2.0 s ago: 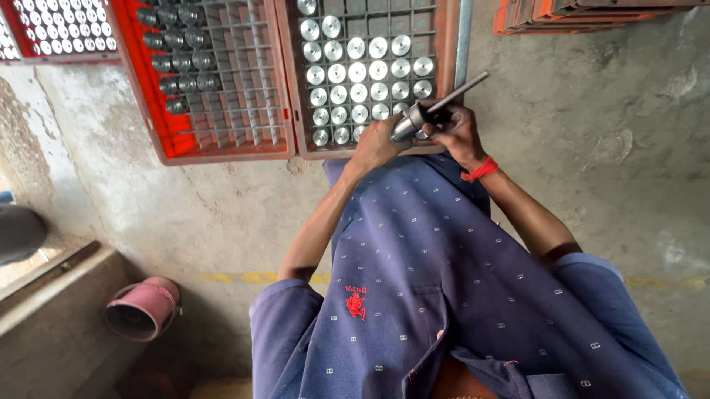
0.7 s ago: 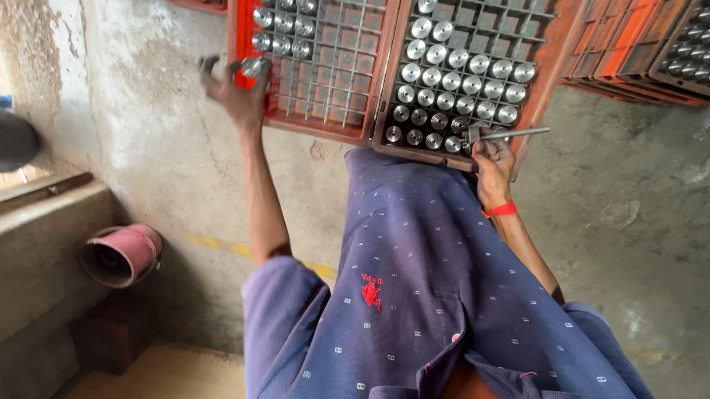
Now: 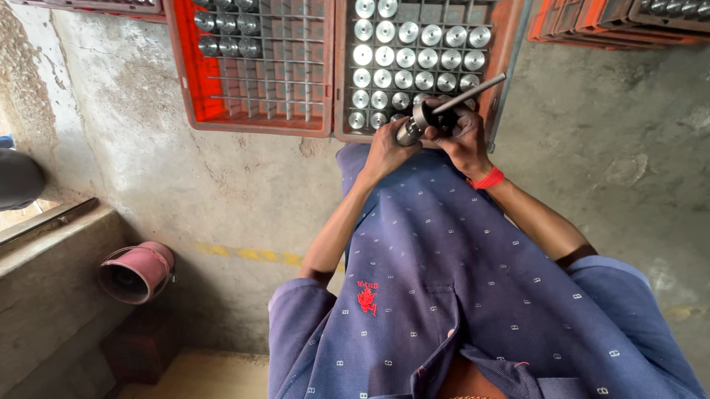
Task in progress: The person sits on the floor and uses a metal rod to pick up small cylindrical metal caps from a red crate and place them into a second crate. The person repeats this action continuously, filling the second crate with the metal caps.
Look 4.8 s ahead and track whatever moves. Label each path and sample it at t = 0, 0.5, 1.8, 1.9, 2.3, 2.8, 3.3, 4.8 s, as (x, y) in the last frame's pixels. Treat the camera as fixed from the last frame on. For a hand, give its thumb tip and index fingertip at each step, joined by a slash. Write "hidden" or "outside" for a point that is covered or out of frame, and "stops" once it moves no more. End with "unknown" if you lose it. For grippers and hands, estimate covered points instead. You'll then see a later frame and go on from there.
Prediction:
metal rod tool with pronged round head: (453, 102) (468, 118) (505, 105) (499, 102) (465, 105) (443, 98) (497, 87) outside
shiny metal cylinder: (408, 133) (427, 135) outside stops
shiny metal cylinder: (251, 48) (251, 48) (251, 48) (251, 48) (226, 67) (398, 128) (402, 103) outside
left hand: (419, 145)/(415, 125) (431, 150)/(433, 131) (274, 40)/(255, 27) (264, 46)/(236, 27) (247, 66)/(221, 46) (409, 140)/(402, 122) (412, 116)/(405, 79) (296, 114)/(290, 105)
right hand: (425, 131)/(427, 102) (444, 145)/(448, 117) (477, 123)/(485, 103) (470, 122)/(479, 100) (440, 122)/(445, 106) (419, 129)/(420, 102) (469, 108)/(473, 89) outside

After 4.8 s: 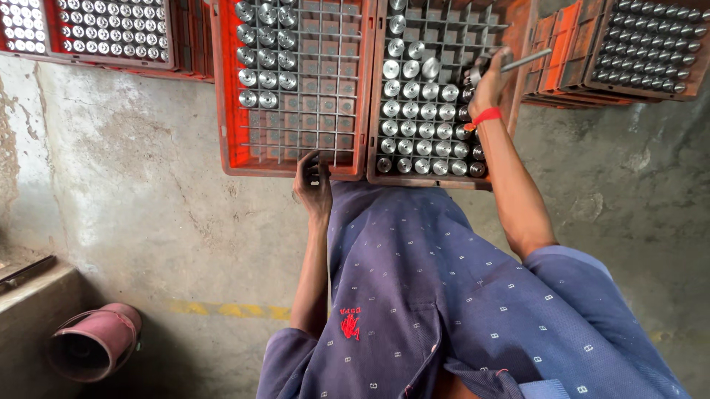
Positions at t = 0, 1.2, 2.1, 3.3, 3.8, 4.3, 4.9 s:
metal rod tool with pronged round head: (510, 67) (448, 147) (516, 132) (473, 148) (472, 134) (487, 150) (517, 156)
shiny metal cylinder: (267, 100) (355, 141) (435, 127) (474, 67) stops
shiny metal cylinder: (247, 99) (247, 99) (247, 99) (250, 94) (418, 160) (457, 170) (486, 72)
left hand: (323, 159)/(318, 152) (371, 145)/(367, 144) (437, 137)/(436, 103) (264, 99)/(241, 89) (422, 172)/(414, 153) (465, 186)/(458, 154) (459, 96)/(477, 76)
right hand: (511, 27)/(493, 38) (425, 170)/(425, 145) (493, 142)/(496, 129) (457, 156)/(458, 146) (447, 163)/(449, 141) (466, 175)/(466, 150) (490, 166)/(497, 155)

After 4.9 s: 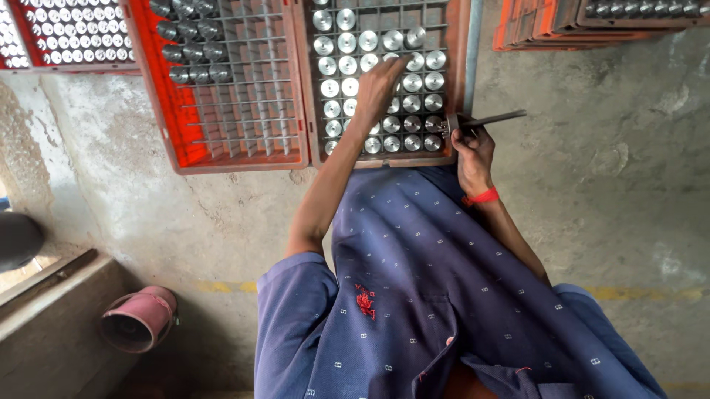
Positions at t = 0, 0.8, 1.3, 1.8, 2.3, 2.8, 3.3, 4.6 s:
metal rod tool with pronged round head: (480, 122) (444, 133) (416, 122) (438, 129) (498, 104) (475, 121) (449, 121) (428, 132)
shiny metal cylinder: (220, 73) (184, 94) (363, 147) (393, 151) (401, 91) (411, 44) stops
shiny metal cylinder: (200, 74) (200, 74) (200, 74) (200, 74) (200, 74) (200, 74) (200, 74) (387, 151)
left hand: (403, 65)/(417, 41) (208, 89)/(188, 75) (382, 153)/(370, 133) (406, 158)/(402, 134) (417, 97)/(406, 63) (346, 79)/(346, 54) (210, 64)/(175, 48) (390, 162)/(389, 138)
right hand: (452, 136)/(459, 123) (420, 149)/(425, 129) (392, 151)/(394, 123) (409, 154)/(415, 126) (467, 116)/(480, 93) (449, 135)/(457, 121) (425, 133)/(431, 121) (403, 155)/(408, 128)

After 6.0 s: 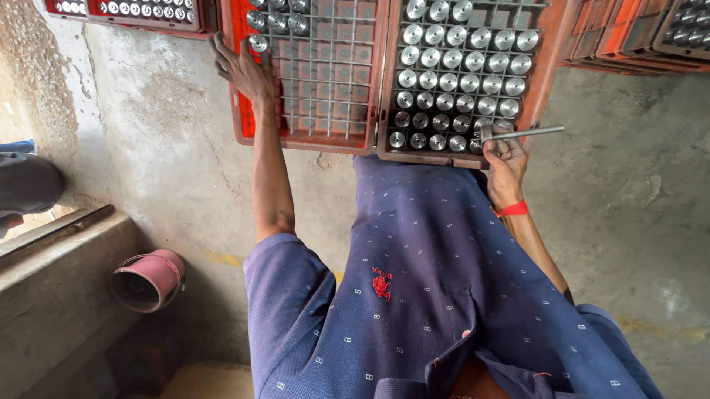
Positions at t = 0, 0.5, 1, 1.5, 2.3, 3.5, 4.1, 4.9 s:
metal rod tool with pronged round head: (514, 134) (492, 117) (488, 120) (538, 116) (516, 142) (484, 137) (550, 130) (528, 129)
shiny metal cylinder: (257, 44) (362, 85) (450, 140) (463, 113) (517, 3) stops
shiny metal cylinder: (298, 24) (298, 24) (298, 24) (298, 24) (298, 24) (450, 153) (510, 27) outside
left hand: (270, 39)/(245, 23) (379, 93)/(366, 77) (449, 145)/(441, 127) (454, 117)/(445, 83) (304, 28)/outside (455, 165)/(448, 143) (493, 28)/outside (298, 6)/outside
right hand: (482, 148)/(493, 126) (464, 142)/(468, 118) (458, 142)/(465, 118) (507, 126)/(514, 113) (487, 148)/(496, 147) (458, 162)/(463, 133) (517, 139)/(528, 124) (497, 139)/(508, 126)

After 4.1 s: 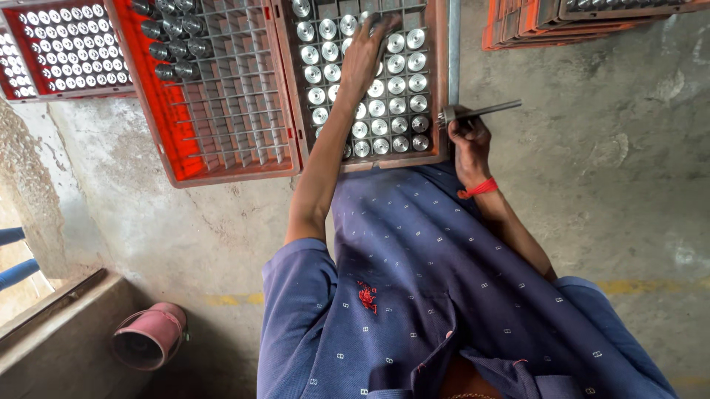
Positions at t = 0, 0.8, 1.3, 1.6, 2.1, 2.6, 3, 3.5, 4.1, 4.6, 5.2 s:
metal rod tool with pronged round head: (477, 112) (457, 115) (417, 98) (399, 109) (423, 110) (493, 104) (475, 115) (453, 111) (406, 98) (410, 117) (454, 113)
shiny metal cylinder: (383, 24) (376, 1) stops
shiny metal cylinder: (186, 70) (188, 54) (303, 101) (358, 137) (388, 134) (389, 28) (403, 1) stops
shiny metal cylinder: (165, 72) (165, 72) (165, 72) (165, 72) (165, 72) (165, 72) (165, 72) (161, 52) (327, 125) (377, 143) outside
left hand: (391, 29)/outside (207, 47)/(177, 33) (331, 105)/(323, 99) (370, 140)/(363, 129) (398, 148)/(391, 119) (401, 31)/outside (321, 39)/(314, 22) (184, 42)/(155, 33) (351, 133)/(338, 108) (393, 157)/(386, 133) (323, 2)/outside
right hand: (449, 127)/(456, 110) (432, 131)/(439, 117) (396, 131)/(394, 104) (374, 137)/(377, 111) (405, 136)/(406, 112) (463, 113)/(473, 98) (447, 129)/(455, 113) (428, 129)/(434, 109) (383, 126)/(384, 104) (393, 143)/(390, 118) (429, 129)/(435, 116)

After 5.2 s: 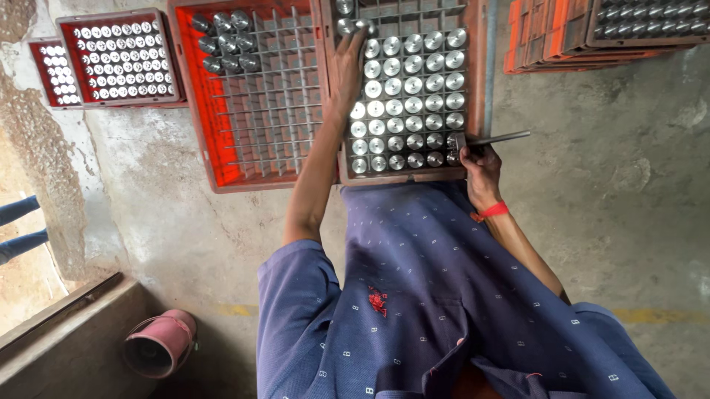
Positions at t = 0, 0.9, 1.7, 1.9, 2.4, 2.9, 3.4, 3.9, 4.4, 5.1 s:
metal rod tool with pronged round head: (486, 140) (459, 147) (442, 138) (499, 117) (482, 141) (468, 143) (438, 127) (432, 140) (494, 125) (495, 148)
shiny metal cylinder: (251, 63) (238, 94) (408, 164) (382, 104) (368, 1) stops
shiny metal cylinder: (231, 64) (231, 64) (231, 64) (231, 64) (231, 64) (232, 61) (332, 124) (406, 161) (381, 34) (405, 16)
left hand: (369, 33)/(370, 8) (270, 104)/(261, 86) (422, 180)/(416, 159) (400, 105)/(381, 80) (355, 37)/(359, 11) (248, 54)/(223, 39) (356, 125)/(350, 124) (419, 174)/(411, 151) (389, 36)/(376, 1) (229, 61)/(191, 38)
right hand: (460, 154)/(466, 142) (434, 166)/(440, 145) (427, 164)/(424, 144) (471, 130)/(477, 112) (455, 153)/(463, 143) (442, 156)/(448, 139) (415, 150)/(417, 130) (415, 169)/(413, 143) (465, 139)/(472, 123) (470, 154)/(475, 141)

